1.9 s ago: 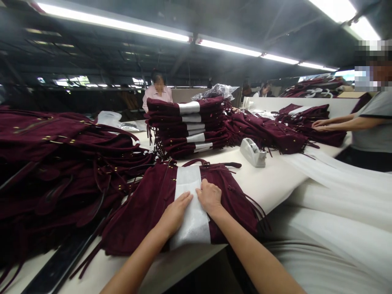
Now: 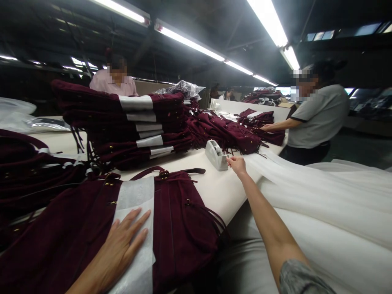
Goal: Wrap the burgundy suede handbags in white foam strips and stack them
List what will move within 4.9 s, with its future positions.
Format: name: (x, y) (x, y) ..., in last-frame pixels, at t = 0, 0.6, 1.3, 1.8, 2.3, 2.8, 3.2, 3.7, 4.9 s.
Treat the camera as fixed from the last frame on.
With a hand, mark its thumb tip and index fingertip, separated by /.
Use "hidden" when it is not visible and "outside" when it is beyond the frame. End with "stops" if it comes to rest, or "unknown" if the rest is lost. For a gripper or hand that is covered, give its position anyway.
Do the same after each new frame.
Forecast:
white foam strip: (133, 232) (130, 243) (132, 242) stops
piece of clear tape: (227, 160) (138, 203) (141, 208) (146, 205) (147, 202) (149, 201) (149, 202) (151, 201) (135, 215)
right hand: (227, 158)/(227, 162) (137, 199)/(141, 201) (142, 202)/(142, 204) (141, 202)/(146, 205) (147, 201)/(162, 192) (153, 198)/(158, 198) (152, 202)/(159, 201) (154, 198)/(156, 202) (140, 211)/(140, 216)

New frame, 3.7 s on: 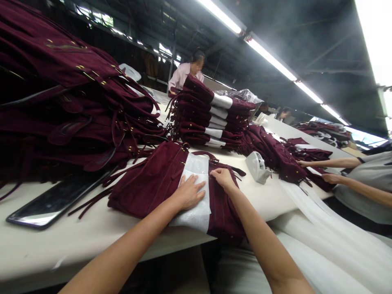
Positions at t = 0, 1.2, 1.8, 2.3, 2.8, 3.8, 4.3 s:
piece of clear tape: (207, 174) (200, 177) (202, 177) (200, 177) hidden hidden hidden
right hand: (211, 173)/(210, 176) (203, 176)/(204, 179) (204, 177)/(206, 180) (197, 176)/(203, 174) unknown

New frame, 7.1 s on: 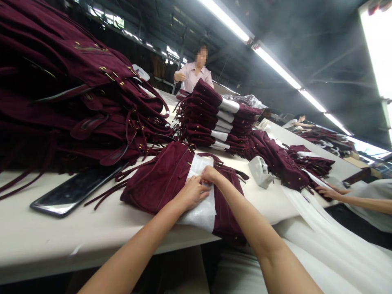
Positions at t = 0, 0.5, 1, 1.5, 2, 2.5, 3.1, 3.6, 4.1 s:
white foam strip: (200, 193) (202, 192) (201, 192) (199, 182) (204, 186) (203, 190) stops
piece of clear tape: hidden hidden hidden (266, 170) (274, 180) (273, 193) (205, 175) (201, 178) hidden
left hand: (209, 194)/(212, 190) (209, 193)/(211, 191) (209, 192)/(209, 189) (199, 194)/(202, 188) (206, 194)/(206, 188) (209, 191)/(211, 190) stops

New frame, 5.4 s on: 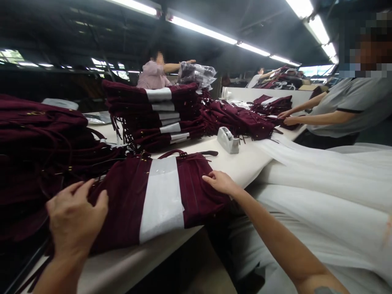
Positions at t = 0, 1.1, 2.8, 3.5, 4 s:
burgundy suede handbag: (160, 198) (159, 199) (166, 206) (168, 211) (168, 202)
white foam strip: (162, 198) (163, 199) (170, 202) (175, 201) (174, 198)
left hand: (108, 190)/(98, 180) (86, 225)/(90, 222) (229, 213)/(232, 197) (175, 219)/(176, 202) (152, 163)/(152, 155)
right hand: (203, 176)/(208, 178) (151, 209)/(156, 195) (223, 234)/(211, 227) (160, 171)/(167, 170) (159, 163)/(163, 160)

